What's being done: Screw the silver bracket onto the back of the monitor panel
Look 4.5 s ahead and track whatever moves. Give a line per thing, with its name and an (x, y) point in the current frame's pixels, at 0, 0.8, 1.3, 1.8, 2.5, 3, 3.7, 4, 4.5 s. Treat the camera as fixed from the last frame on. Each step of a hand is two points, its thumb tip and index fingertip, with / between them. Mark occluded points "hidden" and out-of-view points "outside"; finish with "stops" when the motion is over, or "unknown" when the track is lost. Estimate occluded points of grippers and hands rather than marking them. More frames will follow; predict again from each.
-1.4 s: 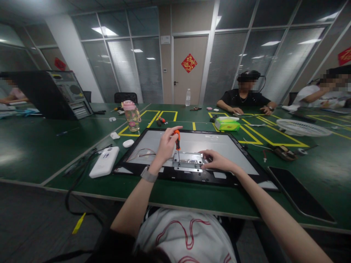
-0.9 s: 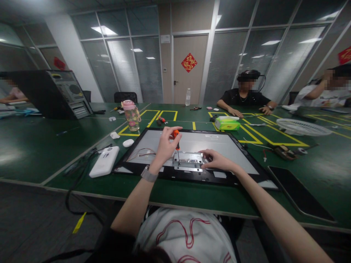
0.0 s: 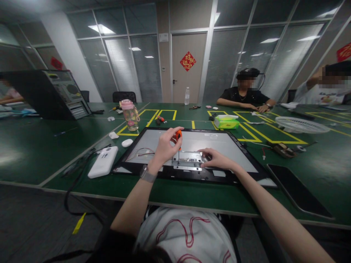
orange and black screwdriver: (179, 143) (190, 147) (190, 148) (190, 147) (190, 147) (188, 148) stops
left hand: (181, 138)/(184, 130) (191, 141)/(190, 131) (193, 143)/(193, 136) (187, 138)/(192, 132) (188, 138)/(192, 132) (188, 137)/(190, 133) (188, 138)/(189, 134) (187, 138)/(189, 133) (185, 136)/(188, 132)

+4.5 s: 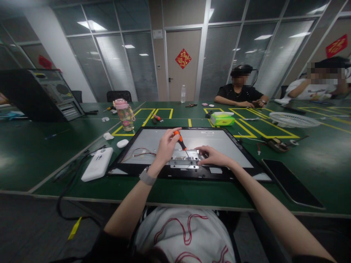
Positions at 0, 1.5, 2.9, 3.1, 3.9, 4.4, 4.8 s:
orange and black screwdriver: (183, 145) (142, 147) (141, 152) stops
left hand: (181, 135)/(184, 131) (138, 151)/(140, 150) (174, 159)/(179, 147) (174, 158)/(178, 146) (173, 162)/(178, 149) (177, 162)/(179, 161) (177, 164)/(179, 164)

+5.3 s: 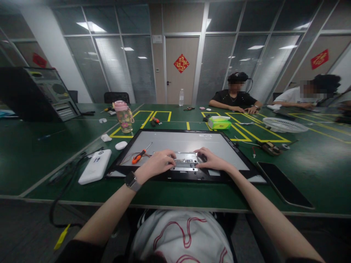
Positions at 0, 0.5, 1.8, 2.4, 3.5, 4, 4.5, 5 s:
orange and black screwdriver: (141, 154) (141, 154) (141, 154) (145, 150) (202, 141) (201, 146) (200, 146) (195, 148)
left hand: (174, 166)/(175, 168) (174, 165)/(174, 167) (190, 166)/(191, 168) (145, 150)/(144, 151) (172, 141)/(173, 141) (171, 146)/(173, 145) (170, 146)/(173, 146) (168, 152)/(170, 146)
right hand: (196, 167)/(193, 154) (196, 163)/(193, 154) (196, 159)/(192, 154) (197, 155)/(193, 151) (210, 129)/(207, 129) (204, 136)/(203, 136) (199, 140)/(200, 135) (197, 142)/(193, 136)

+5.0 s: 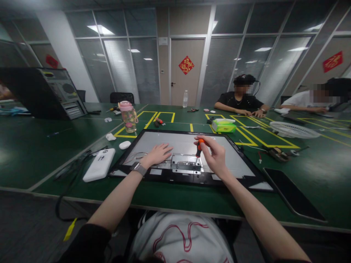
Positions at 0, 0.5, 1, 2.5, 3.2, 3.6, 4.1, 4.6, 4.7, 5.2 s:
right hand: (201, 145)/(197, 138) (201, 142)/(199, 139) (203, 140)/(201, 138) (204, 141)/(200, 136) (201, 144)/(201, 137) (207, 140)/(202, 135) (204, 142)/(201, 136) (207, 139)/(202, 137) (208, 138)/(201, 135) (206, 140)/(203, 138)

